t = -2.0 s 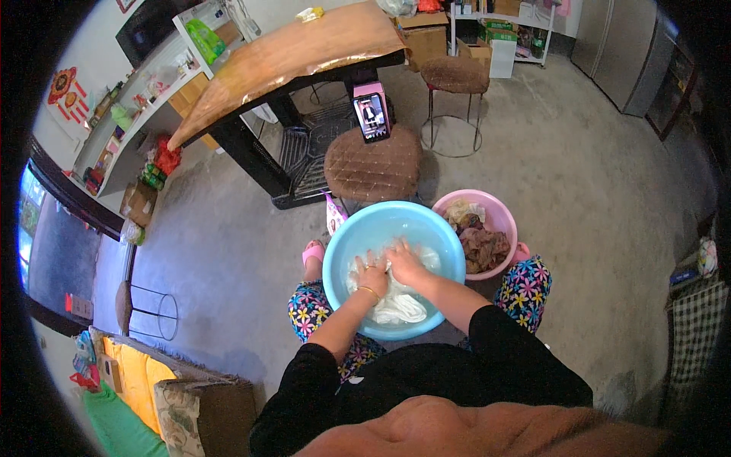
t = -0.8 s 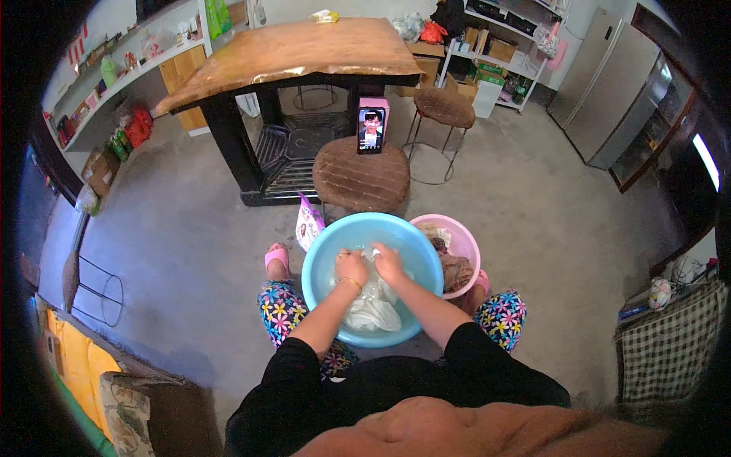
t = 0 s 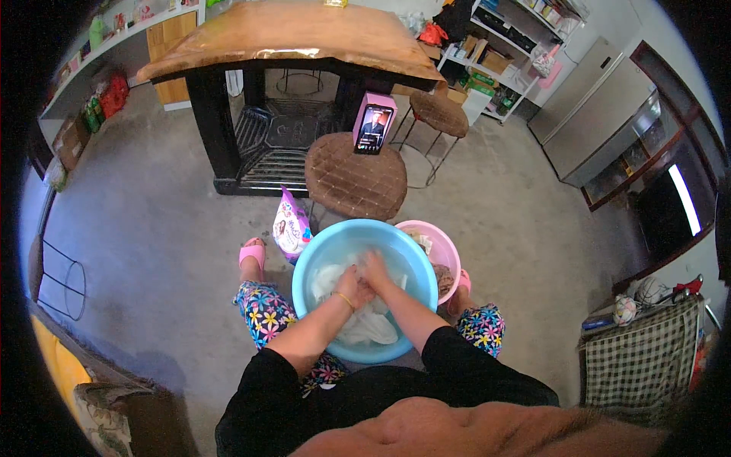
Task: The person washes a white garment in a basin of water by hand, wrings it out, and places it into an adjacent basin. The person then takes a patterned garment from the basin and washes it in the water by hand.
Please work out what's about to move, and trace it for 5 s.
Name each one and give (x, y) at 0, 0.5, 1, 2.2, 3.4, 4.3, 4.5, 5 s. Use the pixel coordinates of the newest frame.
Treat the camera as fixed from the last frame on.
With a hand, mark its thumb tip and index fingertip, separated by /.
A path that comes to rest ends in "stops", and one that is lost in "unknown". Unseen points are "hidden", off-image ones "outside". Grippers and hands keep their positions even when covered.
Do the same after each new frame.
left hand: (354, 265)/(372, 273) (353, 258)/(372, 262) (358, 261)/(371, 257) (351, 261)/(372, 264) (356, 261)/(367, 258) (360, 259)/(376, 262) (358, 259)/(376, 261) (361, 270)/(368, 270)
right hand: (359, 263)/(362, 256) (361, 278)/(360, 271) (370, 254)/(371, 253) (365, 264)/(365, 269) (361, 267)/(364, 271) (368, 264)/(368, 266) (371, 272)/(371, 267) (368, 262)/(371, 266)

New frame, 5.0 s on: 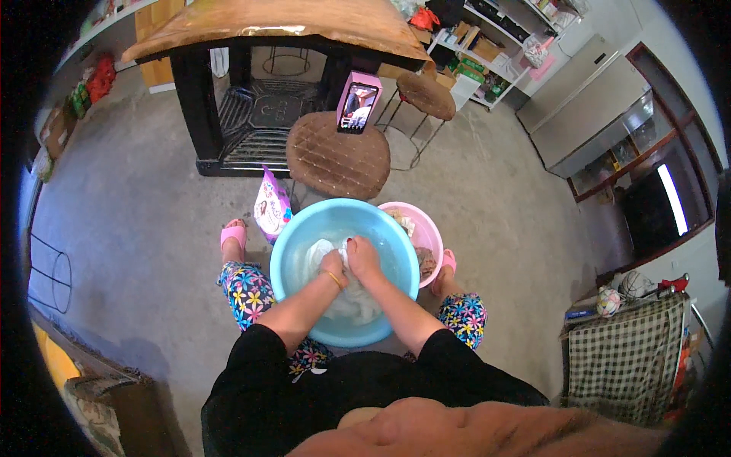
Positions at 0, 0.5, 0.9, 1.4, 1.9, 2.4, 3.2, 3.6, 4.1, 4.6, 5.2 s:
white garment: (343, 280) (350, 265) (346, 264) (347, 259) (335, 267) (333, 284) (339, 276) (348, 274) (341, 281) (338, 285) (338, 286)
left hand: (339, 253)/(345, 253) (331, 235)/(336, 231) (329, 230)/(338, 224) (321, 223)/(334, 214) (315, 231)/(339, 227) (334, 239)/(346, 241) (340, 246)/(349, 245) (340, 240)/(351, 238) (326, 234)/(347, 232) stops
right hand: (345, 245)/(348, 249) (377, 251)/(377, 256) (371, 257)/(371, 252) (368, 262)/(370, 271) (333, 256)/(331, 238) (337, 253)/(340, 235) (348, 247)/(352, 250) (359, 251)/(361, 250) (338, 252)/(335, 238) (336, 257)/(337, 240) (338, 277)/(333, 262)

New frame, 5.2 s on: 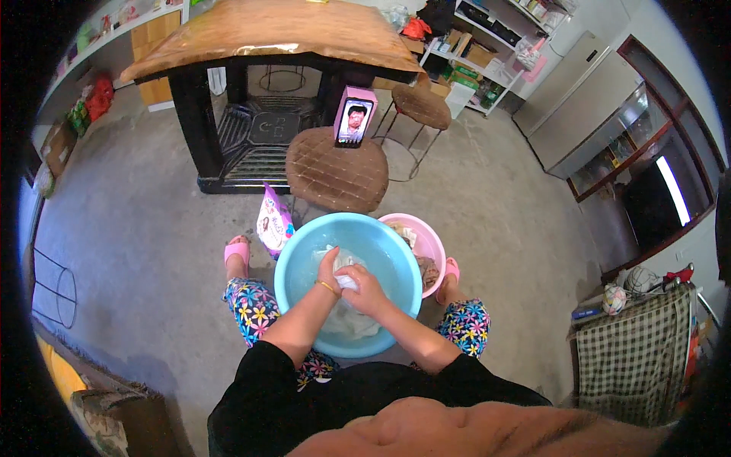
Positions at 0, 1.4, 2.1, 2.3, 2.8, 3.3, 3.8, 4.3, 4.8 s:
left hand: (337, 248)/(353, 248) (335, 244)/(346, 244) (338, 249)/(351, 251) (342, 254)/(350, 253) (353, 261)/(356, 262) (332, 251)/(337, 247) (342, 252)/(352, 252) (341, 257)/(351, 253) (343, 251)/(355, 246)
right hand: (346, 288)/(341, 273) (344, 269)/(343, 251) (345, 283)/(340, 271) (344, 264)/(346, 264) (355, 256)/(357, 257) (352, 262)/(352, 252) (349, 262)/(345, 253) (352, 249)/(351, 237) (360, 245)/(355, 248)

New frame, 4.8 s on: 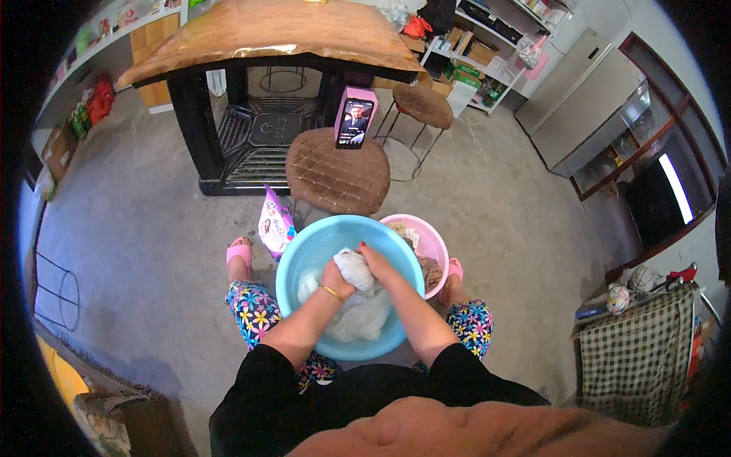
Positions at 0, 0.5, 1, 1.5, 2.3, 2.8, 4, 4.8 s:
left hand: (343, 253)/(355, 248) (348, 266)/(343, 255) (341, 254)/(353, 256) (340, 258)/(351, 253) (328, 250)/(338, 245) (349, 257)/(358, 256) (333, 243)/(346, 238) (344, 256)/(356, 258)
right hand: (360, 246)/(355, 249) (353, 264)/(360, 248) (347, 272)/(347, 264) (356, 253)/(358, 244) (355, 265)/(349, 264) (350, 268)/(356, 256) (362, 252)/(362, 256) (350, 266)/(353, 256)

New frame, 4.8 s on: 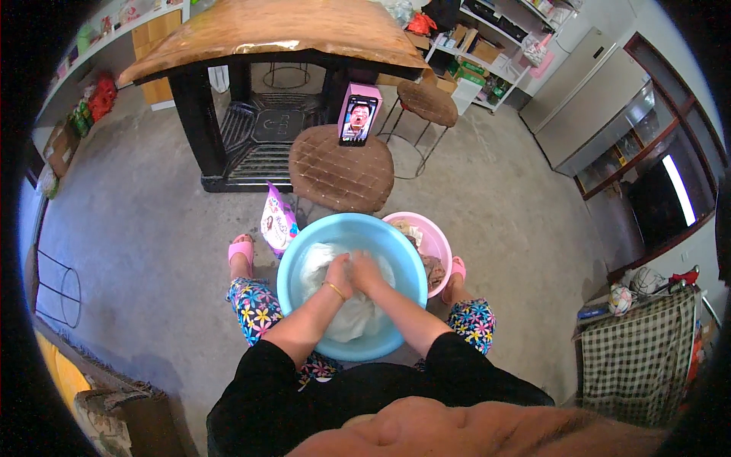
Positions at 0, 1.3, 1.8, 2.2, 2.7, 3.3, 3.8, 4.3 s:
white garment: (348, 294) (355, 281) (350, 283) (346, 290) (347, 284) (353, 276) (352, 277) (346, 275)
left hand: (347, 255)/(359, 256) (333, 242)/(346, 237) (340, 249)/(350, 249) (345, 251)/(359, 252) (342, 252)/(353, 249) (344, 248)/(356, 244) (338, 245)/(351, 243) (342, 250)/(352, 248)
right hand: (353, 265)/(357, 254) (372, 252)/(365, 262) (362, 260)/(366, 261) (354, 260)/(355, 253) (357, 247)/(357, 244) (372, 244)/(367, 247) (366, 254)/(362, 258) (363, 255)/(363, 254)

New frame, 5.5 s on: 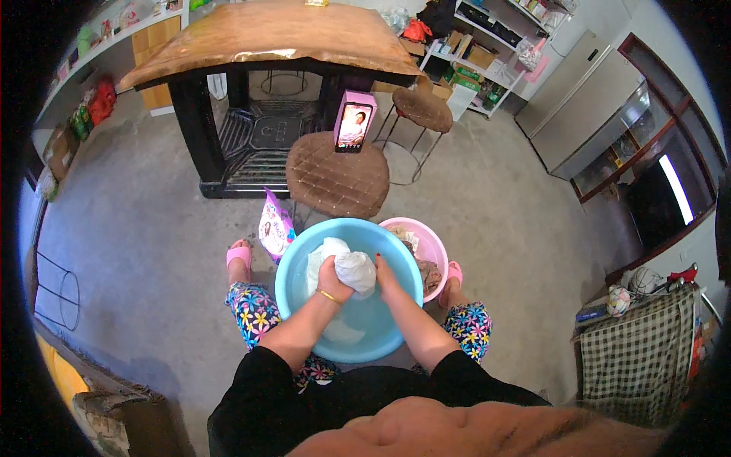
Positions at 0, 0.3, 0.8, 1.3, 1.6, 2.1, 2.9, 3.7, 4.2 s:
white garment: (348, 270) (350, 268) (335, 269) (332, 277) (329, 277) (337, 274) (324, 269) (337, 276) (330, 279)
left hand: (339, 254)/(355, 250) (342, 257)/(354, 252) (330, 262)/(333, 257) (328, 270)/(339, 267) (323, 273)/(334, 264) (321, 266)/(333, 260) (327, 274)/(334, 273) (321, 271)/(335, 264) (319, 280)/(328, 274)
right hand: (376, 253)/(368, 258) (371, 256)/(356, 258) (352, 266)/(357, 263) (345, 273)/(352, 266) (328, 297)/(329, 288) (359, 262)/(359, 256) (334, 281)/(337, 274) (356, 269)/(359, 255) (336, 276)/(338, 263)

